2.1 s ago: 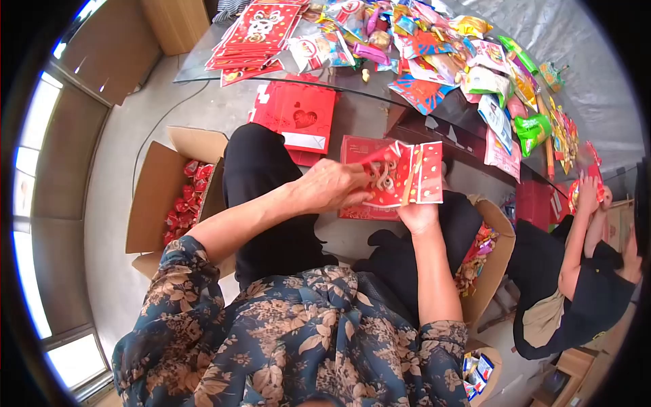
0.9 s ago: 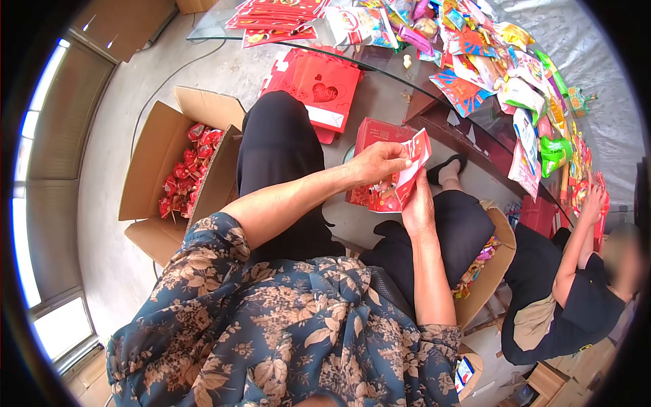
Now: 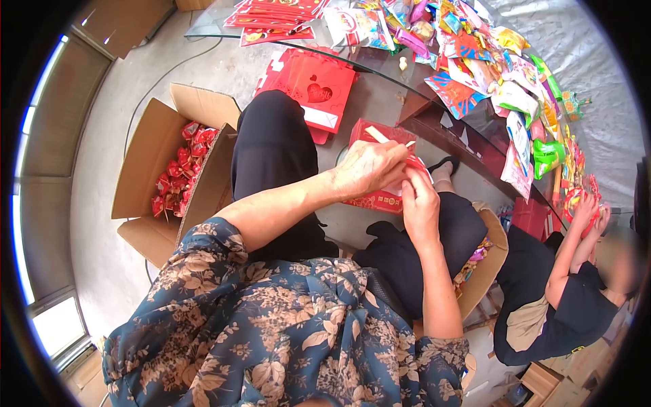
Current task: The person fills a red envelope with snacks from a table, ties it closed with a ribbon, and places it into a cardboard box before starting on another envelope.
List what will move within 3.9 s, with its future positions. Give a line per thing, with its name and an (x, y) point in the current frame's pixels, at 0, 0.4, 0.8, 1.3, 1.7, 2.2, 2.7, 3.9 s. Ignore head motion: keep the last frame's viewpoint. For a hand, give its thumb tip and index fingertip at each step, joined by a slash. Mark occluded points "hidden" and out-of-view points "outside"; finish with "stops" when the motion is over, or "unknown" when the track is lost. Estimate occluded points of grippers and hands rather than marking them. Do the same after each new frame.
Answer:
red patterned gift envelope with ribbon: (405, 168) (393, 157) (403, 196) (397, 185) (400, 195) (405, 174) (399, 167) (391, 199)
blue and orange snack packet: (455, 95) (455, 95) (455, 95) (455, 95) (455, 95) (455, 95) (452, 92) (419, 174)
left hand: (402, 171)/(395, 161) (400, 197)/(401, 187) (403, 188)/(403, 178) (397, 164)/(392, 159) (392, 192)/(406, 187) (397, 184)/(397, 177) (394, 177)/(393, 169) (406, 188)/(424, 172)
right hand: (410, 181)/(406, 169) (415, 168)/(404, 158) (395, 166)/(386, 165) (404, 201)/(405, 197) (413, 206)/(412, 203) (447, 186)/(450, 174) (452, 115)/(463, 94) (424, 197)/(432, 182)

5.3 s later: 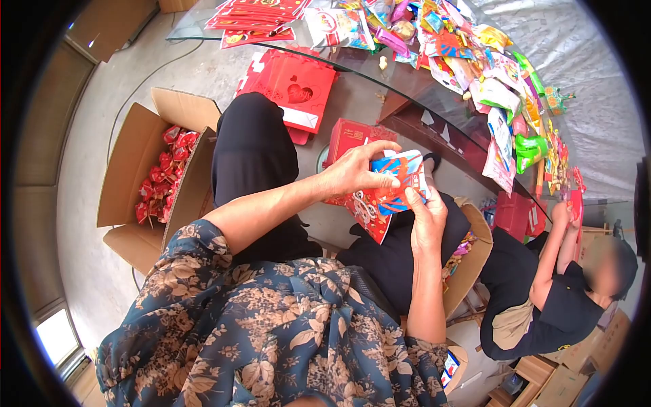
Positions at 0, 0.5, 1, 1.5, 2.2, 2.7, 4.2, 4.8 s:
red patterned gift envelope with ribbon: (368, 209) (369, 166) (372, 156) (373, 163) (353, 173) (388, 185) (386, 161) (385, 163)
blue and orange snack packet: (399, 182) (399, 179) (425, 174) (409, 182) hidden hidden hidden hidden
left hand: (397, 184)/(394, 155) (395, 178)/(389, 164) (376, 184)/(381, 180) (374, 190)/(378, 185) (380, 216)/(390, 211) (378, 210)/(386, 204) (376, 180)/(376, 175) (377, 174)/(378, 169)
right hand: (412, 188)/(412, 183) (400, 187)/(404, 174) (432, 183)/(432, 175) (413, 190)/(418, 186) (389, 189)/(389, 187) (419, 186)/(425, 185) (461, 100)/(466, 92) (371, 58)/(382, 42)

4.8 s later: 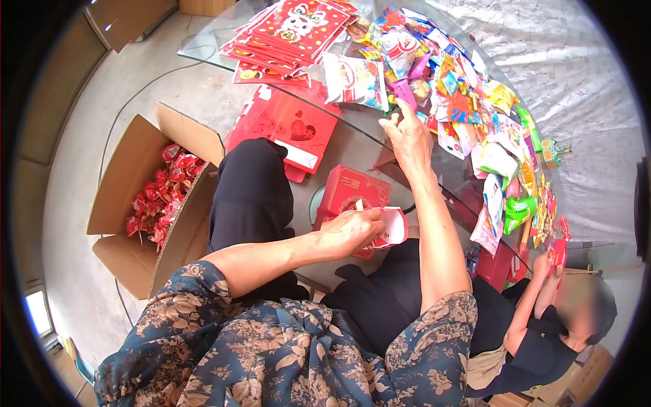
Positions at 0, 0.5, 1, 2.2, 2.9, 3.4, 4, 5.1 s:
red patterned gift envelope with ribbon: (381, 228) (377, 225) (374, 223) (375, 210) (373, 218) (372, 213) (374, 212) (365, 220)
small green candy: (392, 103) (396, 106) (391, 218) hidden hidden hidden hidden hidden
left hand: (372, 238)/(374, 233) (368, 233)/(370, 229) (374, 240)/(376, 237) (361, 220)/(363, 217) (353, 229)/(355, 225) (359, 228)/(360, 225) (358, 226)/(360, 224) (350, 229)/(350, 228)
right hand: (384, 120)/(397, 103) (392, 109)/(397, 92) (396, 226)/(391, 210) (409, 110)/(419, 100) (389, 216)/(393, 201) (421, 115)/(429, 98) (405, 94)/(413, 87) (422, 170)/(421, 159)

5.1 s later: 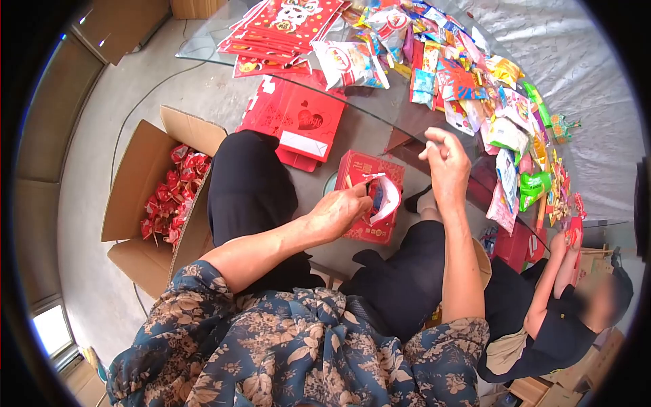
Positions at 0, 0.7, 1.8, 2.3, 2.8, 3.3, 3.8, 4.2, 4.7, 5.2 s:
red patterned gift envelope with ribbon: (377, 201) (377, 200) (378, 209) (380, 208) (390, 196) (392, 192) (386, 197) (381, 194) (382, 192) (377, 205)
small light blue snack packet: (422, 88) (422, 81) (394, 202) hidden hidden hidden hidden hidden hidden hidden
left hand: (363, 212)/(363, 210) (363, 209)/(366, 207) (362, 216)/(367, 213) (366, 212)/(370, 211) (406, 194)/(404, 190) (403, 198)/(401, 191) (383, 207)/(379, 216) (386, 204)/(389, 209) stops
right hand: (431, 147)/(429, 136) (422, 95)/(428, 78) (396, 209)/(401, 196) (408, 230)/(408, 225) (406, 218)/(393, 216) (387, 201)/(378, 201) (386, 218)/(379, 215) (371, 231)/(364, 234) (376, 222)/(367, 227) (358, 254)/(358, 264)

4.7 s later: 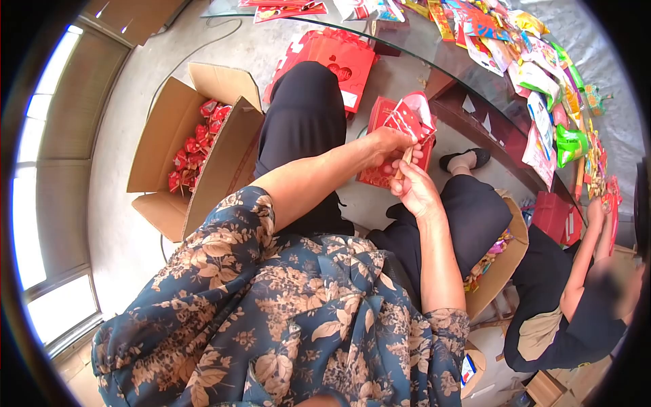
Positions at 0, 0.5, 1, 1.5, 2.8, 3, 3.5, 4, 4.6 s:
red patterned gift envelope with ribbon: (409, 127) (405, 142) (407, 144) (411, 141) (411, 142) (411, 145) (407, 154) (408, 153) (411, 149)
left hand: (415, 139)/(418, 147) (414, 143)/(417, 149) (419, 145)/(419, 153) (417, 143)/(419, 156) (416, 141)/(421, 150) (420, 148)/(422, 155) (414, 154)/(412, 158) stops
right hand: (403, 158)/(394, 163) (385, 195)/(385, 207) (415, 153)/(410, 149) (417, 164)/(408, 168) (408, 163)/(402, 169) (409, 170)/(402, 176) (413, 168)/(412, 164) (416, 163)/(414, 163) (426, 153)/(424, 149)

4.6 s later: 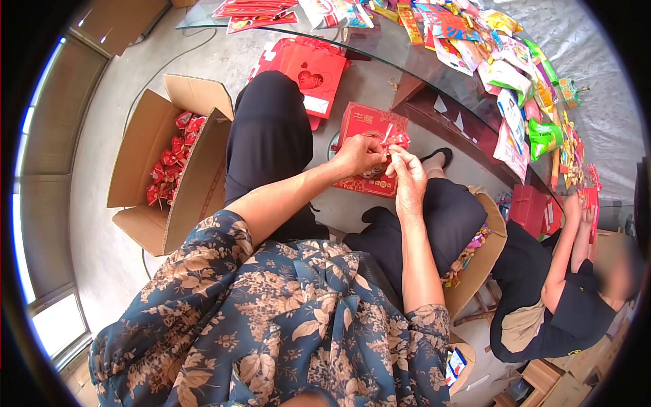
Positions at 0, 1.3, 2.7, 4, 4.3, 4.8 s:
right hand: (396, 156)/(394, 152) (376, 159)/(381, 145) (389, 157)/(392, 157) (388, 163)/(393, 166) (396, 159)/(397, 161) (390, 161)/(394, 161)

